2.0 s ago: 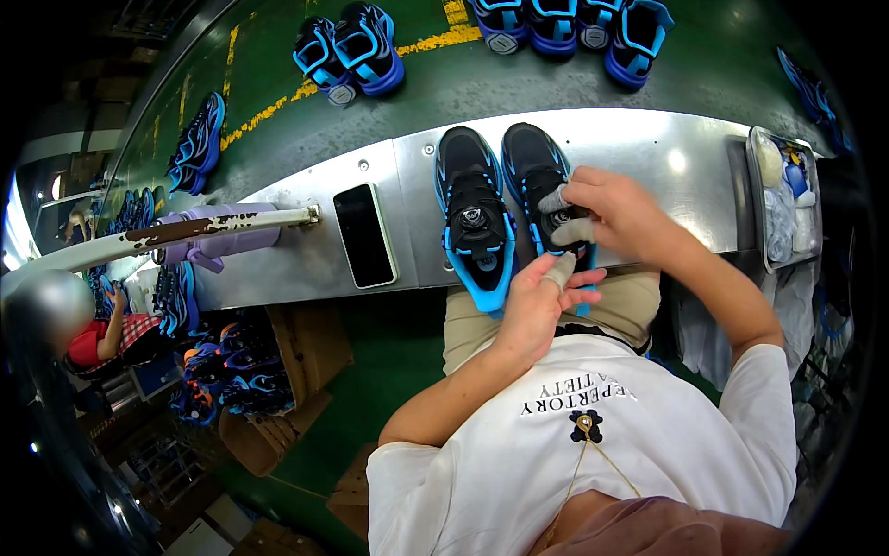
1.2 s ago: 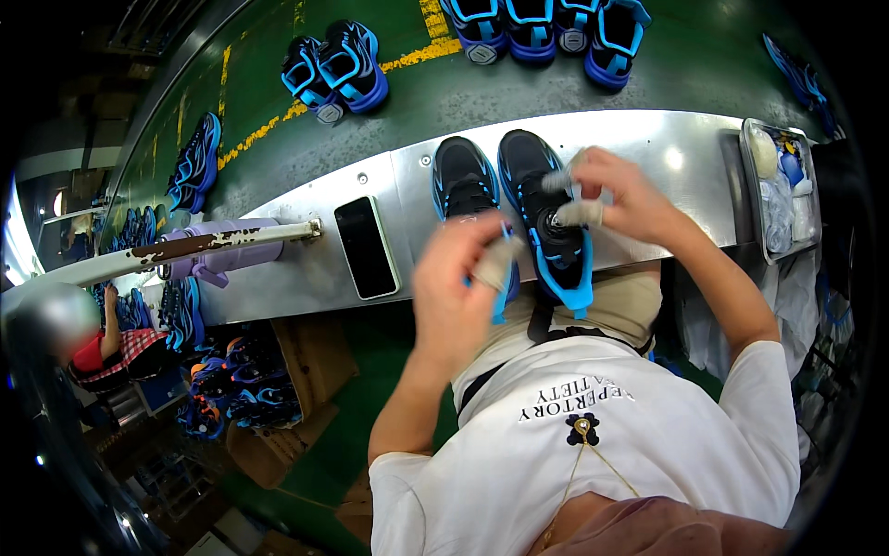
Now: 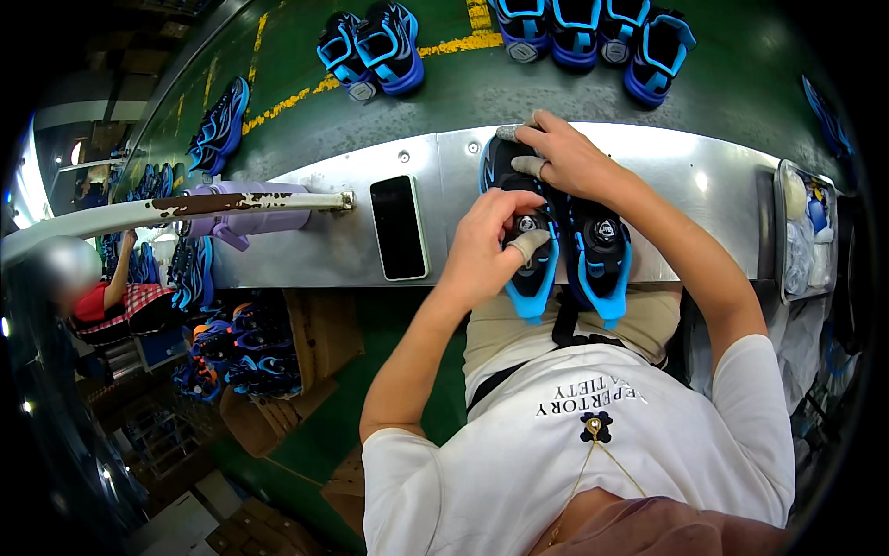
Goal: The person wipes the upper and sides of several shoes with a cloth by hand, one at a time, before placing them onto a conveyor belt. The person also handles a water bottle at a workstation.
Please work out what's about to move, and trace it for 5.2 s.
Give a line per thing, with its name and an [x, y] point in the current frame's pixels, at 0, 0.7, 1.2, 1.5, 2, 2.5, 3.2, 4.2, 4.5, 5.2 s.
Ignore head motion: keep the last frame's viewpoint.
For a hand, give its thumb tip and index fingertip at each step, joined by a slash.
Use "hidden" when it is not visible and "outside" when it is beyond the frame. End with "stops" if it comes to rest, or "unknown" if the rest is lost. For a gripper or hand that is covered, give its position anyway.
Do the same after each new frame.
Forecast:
black and blue sneaker: [521, 222] [522, 225] [509, 222] [506, 225] [512, 218] [471, 122] [402, 55] stops
black and blue sneaker: [596, 239] [596, 239] [596, 239] [596, 239] [585, 227] [558, 150] [454, 38] stops
black and blue sneaker: [521, 24] [521, 24] [521, 24] [521, 24] [521, 24] [498, 16] [540, 168] [553, 199] [561, 206] [573, 213]
black and blue sneaker: [575, 31] [575, 31] [575, 31] [575, 31] [575, 31] [561, 13] [606, 160] [620, 239] [626, 243] [638, 254]
left hand: [538, 241]/[531, 197] [537, 232]/[521, 204] [516, 271]/[534, 270] [519, 263]/[537, 257] [586, 323]/[594, 274] [547, 219]/[524, 175] [547, 205]/[515, 154] [552, 265]/[578, 230] [585, 259]/[581, 208] [597, 227]/[597, 208]
right hand: [520, 164]/[517, 137] [525, 161]/[521, 136] [543, 248]/[512, 228] [533, 243]/[523, 215] [500, 130]/[509, 93] [523, 48]/[540, 29] [595, 265]/[580, 232] [638, 283]/[618, 259] [628, 283]/[627, 246] [628, 275]/[629, 242]

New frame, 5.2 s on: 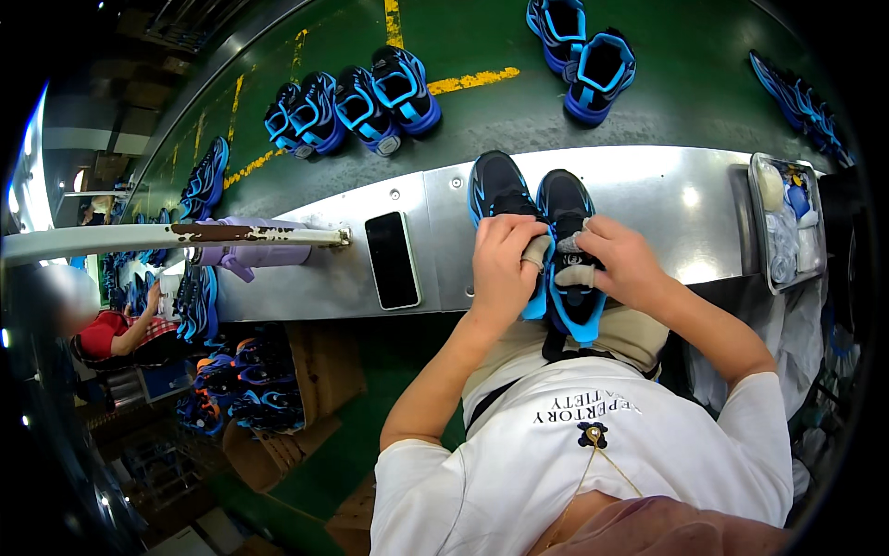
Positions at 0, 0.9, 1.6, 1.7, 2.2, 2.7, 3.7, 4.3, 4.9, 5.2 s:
black and blue sneaker: [508, 227] [518, 228] [532, 230] [532, 230] [532, 230] [532, 230] [553, 229] [557, 229] [564, 227] [569, 227]
black and blue sneaker: [571, 253] [586, 249] [603, 242] [603, 242] [609, 242] [615, 240] [640, 244] stops
left hand: [538, 238]/[535, 221] [544, 244]/[541, 222] [599, 301]/[611, 293] [601, 300]/[612, 292] [606, 307]/[618, 291] [612, 299]/[621, 287] [568, 245]/[568, 212] [582, 250]/[571, 212] [584, 239]/[562, 213] [579, 250]/[582, 227]
right hand: [574, 277]/[571, 247] [594, 285]/[595, 253] [610, 277]/[604, 251] [606, 286]/[601, 259] [616, 276]/[610, 252] [603, 287]/[611, 257] [524, 167]/[525, 145] [534, 169]/[534, 143] [539, 165]/[540, 144] [541, 166]/[542, 148]

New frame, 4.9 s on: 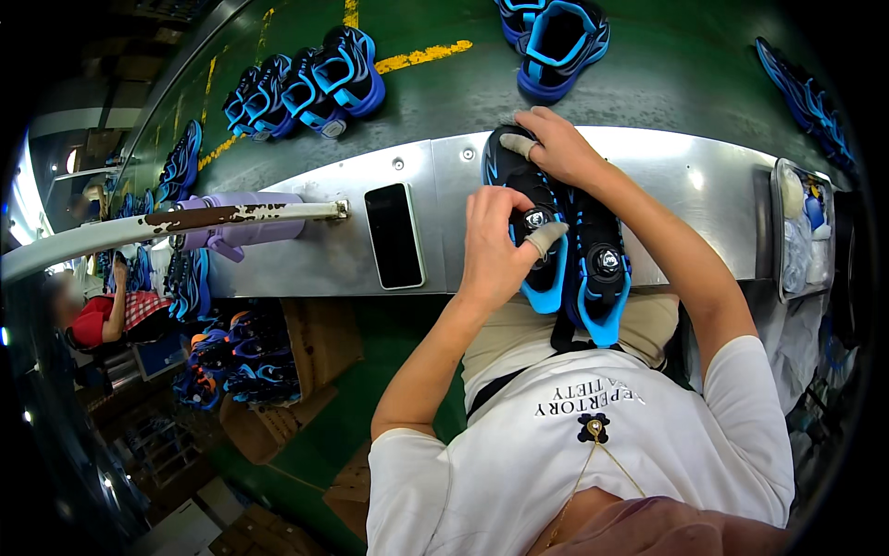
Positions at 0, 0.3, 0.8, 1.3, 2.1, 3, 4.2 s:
black and blue sneaker: [526, 218] [530, 219] [543, 207] [547, 179] [410, 60] stops
black and blue sneaker: [599, 259] [599, 259] [619, 233] [621, 205] [476, 62] stops
black and blue sneaker: [518, 19] [518, 19] [518, 19] outside [625, 197] [626, 179] [645, 205]
black and blue sneaker: [561, 51] [561, 51] [569, 37] [595, 24] [675, 203] [700, 225] [720, 240]
left hand: [553, 231]/[528, 200] [544, 245]/[549, 218] [584, 321]/[624, 277] [595, 269]/[596, 240] [576, 222]/[564, 172] [611, 207]/[622, 172] [642, 199]/[644, 182]
right hand: [510, 142]/[514, 118] [511, 143]/[514, 123] [523, 69]/[524, 42] [530, 27]/[542, 14] [654, 306]/[648, 267] [653, 229]/[658, 202] [689, 241]/[680, 220]

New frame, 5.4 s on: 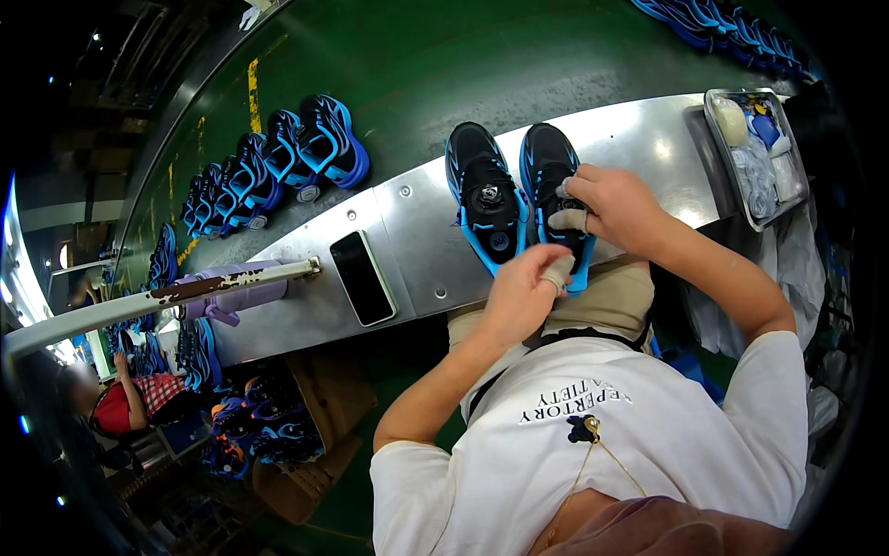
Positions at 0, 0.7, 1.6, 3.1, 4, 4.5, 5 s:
black and blue sneaker: [486, 197] [486, 197] [486, 197] [486, 197] [523, 198] stops
black and blue sneaker: [557, 204] [562, 194] [570, 190] [595, 181] stops
left hand: [563, 268]/[568, 259] [580, 237]/[588, 225] [586, 235]/[592, 220] [552, 202]/[548, 189] [552, 204]/[555, 193] [549, 208]/[547, 178] [552, 206]/[545, 180]
right hand: [565, 221]/[565, 194] [577, 213]/[569, 188] [582, 219]/[574, 192] [599, 134]/[594, 132] [467, 149]/[464, 133] [471, 148]/[470, 133] [473, 147]/[473, 132]

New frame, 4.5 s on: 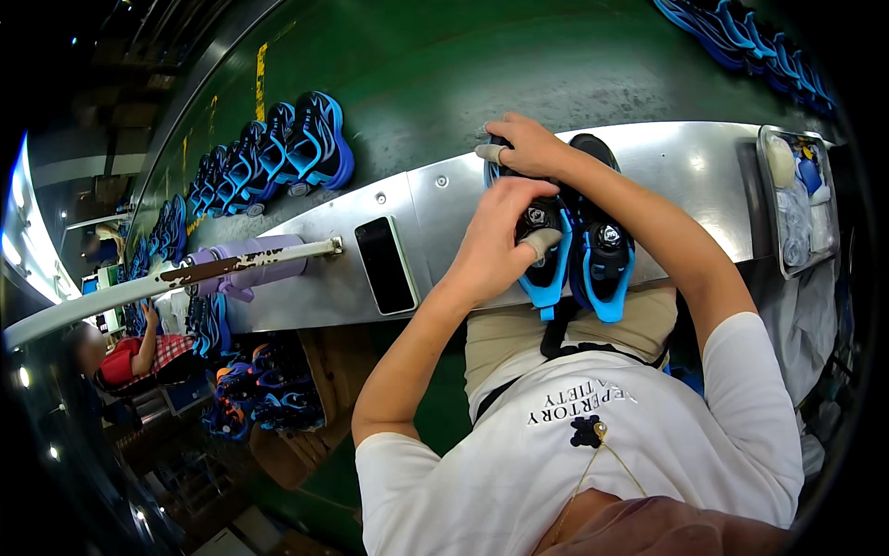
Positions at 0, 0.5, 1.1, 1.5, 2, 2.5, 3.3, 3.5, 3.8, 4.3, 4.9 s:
black and blue sneaker: [531, 220] [533, 222] [537, 221] [539, 220] [543, 220] [546, 180] [382, 95] stops
black and blue sneaker: [600, 229] [600, 229] [600, 229] [600, 229] [600, 229] [613, 195] [454, 73] stops
purple and steel bottle lid: [193, 271] [193, 271] [193, 271] [193, 271] [193, 271] [193, 271] [193, 271] [193, 271] [193, 271] [201, 283] [185, 312]
left hand: [551, 240]/[554, 206] [554, 239]/[552, 208] [552, 224]/[543, 190] [566, 229]/[542, 197] [562, 230]/[563, 207] [599, 264]/[606, 241] [439, 245]/[388, 231] [437, 235]/[389, 228] [427, 236]/[389, 229] [306, 234]/[266, 247] [311, 235]/[274, 255]
right hand: [480, 153]/[482, 135] [482, 153]/[486, 134] [486, 154]/[491, 135] [488, 152]/[496, 133] [493, 150]/[496, 133] [628, 132]/[621, 126] [602, 216]/[603, 210] [601, 219]/[599, 211] [596, 225]/[596, 220] [590, 216]/[595, 212] [473, 236]/[475, 232]

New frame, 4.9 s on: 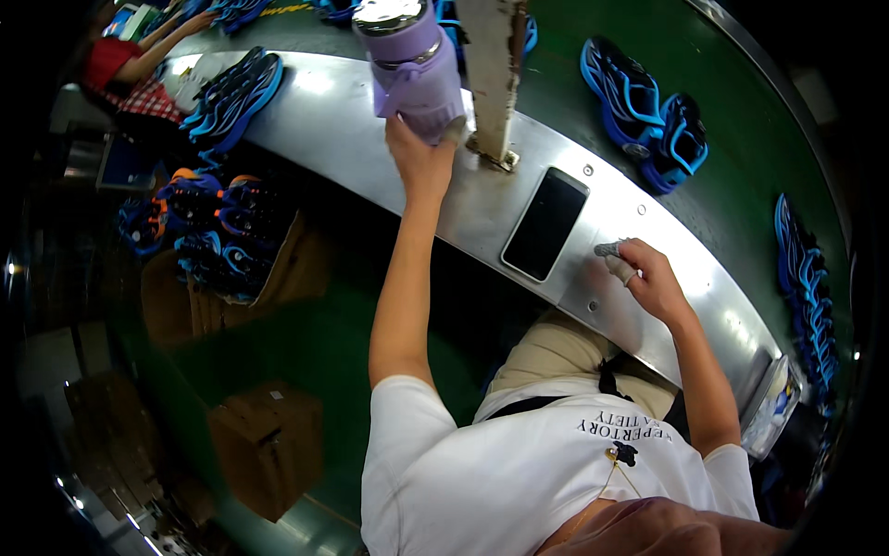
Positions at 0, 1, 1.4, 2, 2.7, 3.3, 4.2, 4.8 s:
purple water bottle: [413, 72] [382, 261] [353, 335] [363, 393] [404, 358] [443, 300] [467, 308] [468, 328]
purple and steel bottle lid: [396, 22] [275, 373] [267, 491] [383, 354] [480, 288] [494, 235] [523, 266] [513, 241]
left hand: [462, 122]/[395, 102] [491, 230]/[409, 184] [452, 284]/[367, 243] [446, 350]/[372, 317] [470, 338]/[417, 301] [493, 299]/[431, 257] [503, 312]/[449, 270] [496, 331]/[435, 287]
right hand: [610, 263]/[609, 261] [438, 230]/[440, 171] [404, 303]/[365, 214] [433, 213]/[410, 219] [492, 195]/[454, 225] [477, 196]/[481, 184] [528, 282]/[500, 233] [529, 259]/[517, 207]

